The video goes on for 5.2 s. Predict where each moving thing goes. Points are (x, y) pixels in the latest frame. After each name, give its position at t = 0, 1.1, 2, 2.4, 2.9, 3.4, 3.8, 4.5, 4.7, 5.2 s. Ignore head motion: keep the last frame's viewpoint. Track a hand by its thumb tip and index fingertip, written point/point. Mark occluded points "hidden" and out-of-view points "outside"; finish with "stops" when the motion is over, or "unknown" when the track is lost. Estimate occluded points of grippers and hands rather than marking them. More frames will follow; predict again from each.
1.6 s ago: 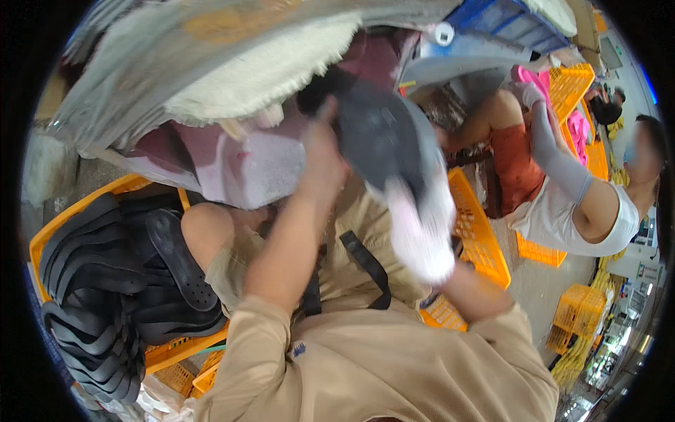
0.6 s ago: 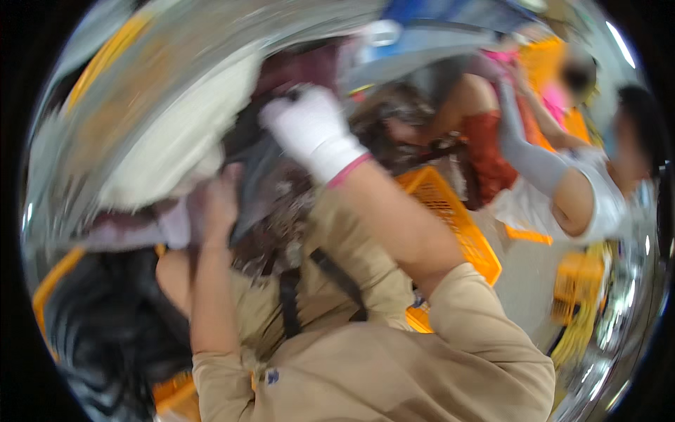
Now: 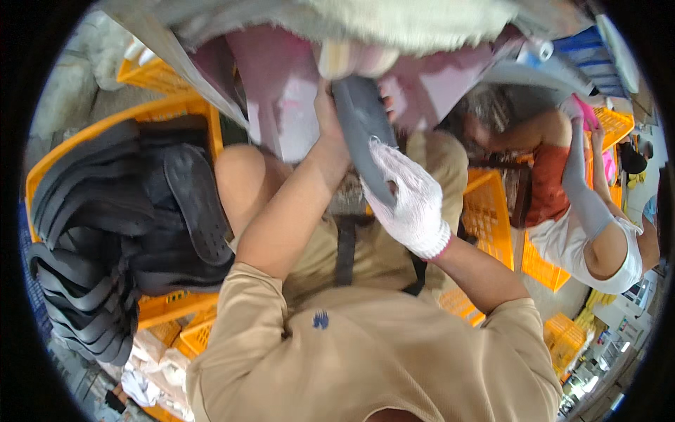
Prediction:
dark gray shoe sole: (365, 129) (342, 103) hidden hidden hidden hidden hidden hidden hidden hidden
dark gray shoe sole: (196, 203) (196, 203) (218, 223) (430, 151) (357, 116) (371, 74) (409, 101) (368, 134) (351, 98) (368, 143)
left hand: (316, 72)/(377, 76) (305, 89)/(362, 93) (210, 253)/(198, 231) (407, 117)/(398, 113) (353, 116)/(335, 90) (376, 63)/(358, 46) (397, 79)/(393, 85) (345, 83)/(372, 86) (328, 96)/(363, 90) (318, 74)/(368, 84)
right hand: (373, 177)/(371, 148) (334, 137)/(349, 118) (433, 216)/(426, 190) (468, 209)/(479, 179) (417, 65)/(415, 62) (417, 60)/(423, 62) (433, 146)/(425, 113) (359, 163)/(364, 145) (342, 128)/(350, 105) (337, 180)/(355, 138)

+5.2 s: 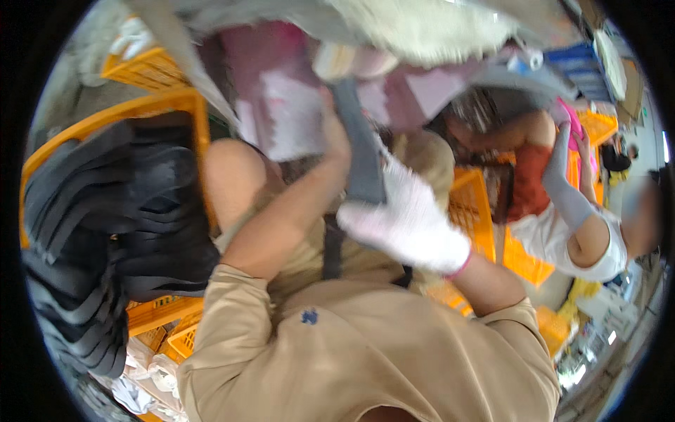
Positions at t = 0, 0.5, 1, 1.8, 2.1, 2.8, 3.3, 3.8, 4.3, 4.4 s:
dark gray shoe sole: (360, 142) (341, 115) (453, 159) hidden hidden hidden hidden hidden hidden hidden
dark gray shoe sole: hidden hidden hidden (183, 218) (302, 197) (386, 73) (452, 98) (427, 131) (355, 115) (355, 101)
left hand: (311, 72)/(360, 83) (306, 82)/(344, 87) (262, 135)/(257, 119) (186, 240)/(192, 236) (358, 248)/(367, 246) (344, 56)/(333, 48) (425, 63)/(403, 58) (419, 79)/(396, 74) (318, 64)/(354, 71) (315, 63)/(351, 65)
right hand: (335, 181)/(350, 138) (338, 157)/(354, 128) (451, 226)/(456, 209) (401, 220)/(401, 194) (388, 243)/(380, 208) (430, 78)/(423, 73) (456, 117)/(473, 91) (418, 91)/(418, 66) (358, 149)/(363, 122) (346, 120)/(356, 98)

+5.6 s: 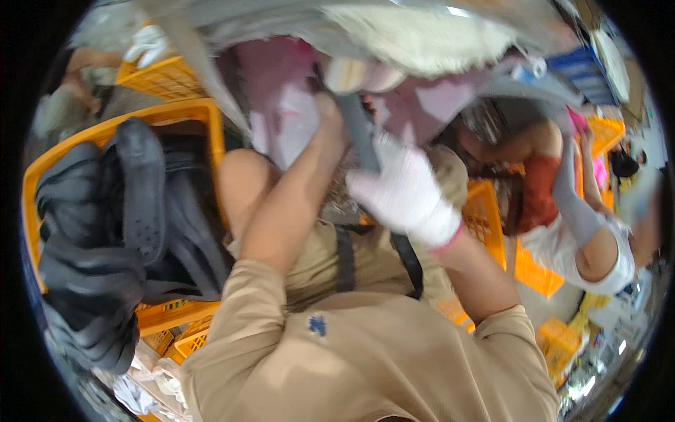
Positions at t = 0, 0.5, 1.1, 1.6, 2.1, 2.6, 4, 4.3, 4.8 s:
dark gray shoe sole: (358, 129) (479, 237) hidden hidden hidden hidden hidden hidden hidden
dark gray shoe sole: (142, 190) (142, 175) (448, 169) (398, 87) (442, 103) (430, 119) (359, 121) (359, 135) (485, 175)
left hand: (318, 90)/(362, 94) (177, 163)/(134, 144) (397, 170)/(371, 133) (352, 83)/(338, 72) (408, 78)/(393, 74) (415, 88)/(392, 77) (316, 71)/(360, 75) (319, 101)/(361, 106) (304, 183)/(294, 176)
right hand: (354, 161)/(364, 135) (470, 241)/(482, 220) (483, 213)/(482, 194) (431, 86)/(423, 77) (447, 123)/(461, 98) (433, 154)/(440, 107) (346, 155)/(365, 137) (354, 173)/(367, 145) (474, 230)/(481, 212)

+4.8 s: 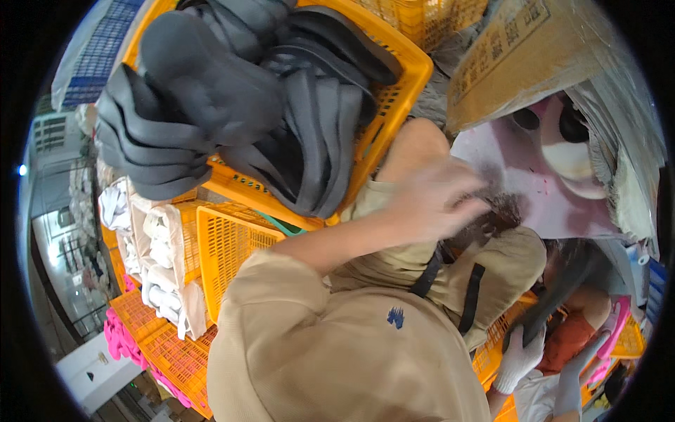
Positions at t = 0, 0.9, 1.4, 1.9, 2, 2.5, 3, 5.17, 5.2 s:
dark gray shoe sole: (211, 79) (261, 87) (252, 77) (331, 215) (404, 223) (562, 238) (530, 182) (505, 204) (496, 224)
stack of dark gray shoe soles: (153, 132) (331, 88) (348, 97) (330, 66) stops
left hand: (469, 196)/(465, 184) (294, 67)/(224, 38) (271, 77)/(213, 26) (282, 287)/(273, 145) (404, 283)/(418, 196) (561, 175)/(563, 178) (522, 172)/(521, 168) (521, 140)/(530, 166) (520, 140)/(529, 166)
right hand: (514, 328)/(528, 320) (482, 282)/(493, 265) (356, 233)/(358, 177) (463, 165)/(423, 140) (525, 264)/(494, 236) (561, 286)/(593, 271) (552, 224)/(565, 214) (506, 194)/(524, 176) (500, 212)/(526, 186)

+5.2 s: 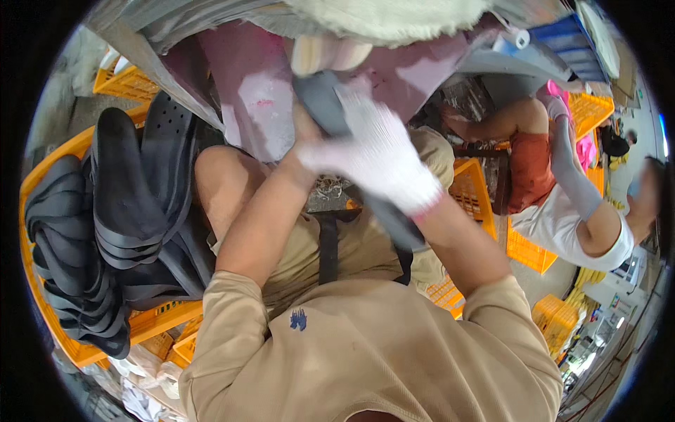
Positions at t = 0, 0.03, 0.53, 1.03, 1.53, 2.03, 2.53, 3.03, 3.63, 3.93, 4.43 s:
dark gray shoe sole: (343, 132) (351, 154) (468, 152) hidden hidden hidden hidden hidden hidden hidden hidden
dark gray shoe sole: hidden hidden hidden (132, 259) (357, 185) (365, 66) (407, 67) (397, 91) (327, 82) (345, 128) (323, 87)
left hand: (309, 70)/(343, 78) (309, 71)/(342, 79) (174, 194)/(121, 199) (171, 269)/(170, 251) (323, 184)/(321, 167) (329, 61)/(315, 57) (372, 40)/(370, 42) (389, 67)/(377, 68) (303, 71)/(345, 75) (292, 54)/(345, 57) (289, 80)/(342, 82)
right hand: (301, 138)/(317, 101) (310, 158)/(325, 107) (460, 213)/(468, 184) (267, 285)/(246, 211) (434, 215)/(419, 189) (412, 73)/(411, 63) (425, 97)/(453, 63) (411, 135)/(414, 92) (321, 97)/(333, 87) (307, 122)/(313, 106) (306, 117)/(324, 104)

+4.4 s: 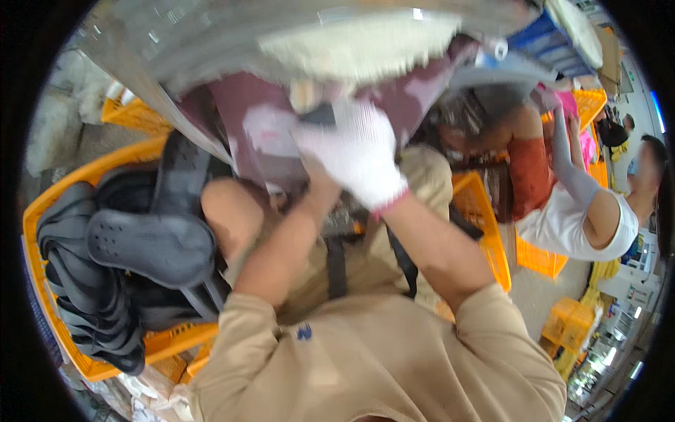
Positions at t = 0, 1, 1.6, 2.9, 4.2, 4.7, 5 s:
dark gray shoe sole: (320, 118) (354, 170) hidden hidden hidden hidden hidden
dark gray shoe sole: (151, 247) (151, 247) (160, 266) (383, 196) (386, 142) (345, 154) (331, 128)
left hand: (288, 112)/(338, 110) (304, 129)/(345, 126) (257, 287)/(222, 278) (359, 159)/(352, 157) (382, 124)/(365, 113) (299, 101)/(340, 105) (299, 103)/(336, 99)
right hand: (305, 149)/(321, 135) (385, 240)/(383, 210) (378, 265)/(374, 213) (426, 252)/(434, 213) (387, 91)/(396, 80) (358, 196)/(356, 172) (316, 159)/(326, 143)

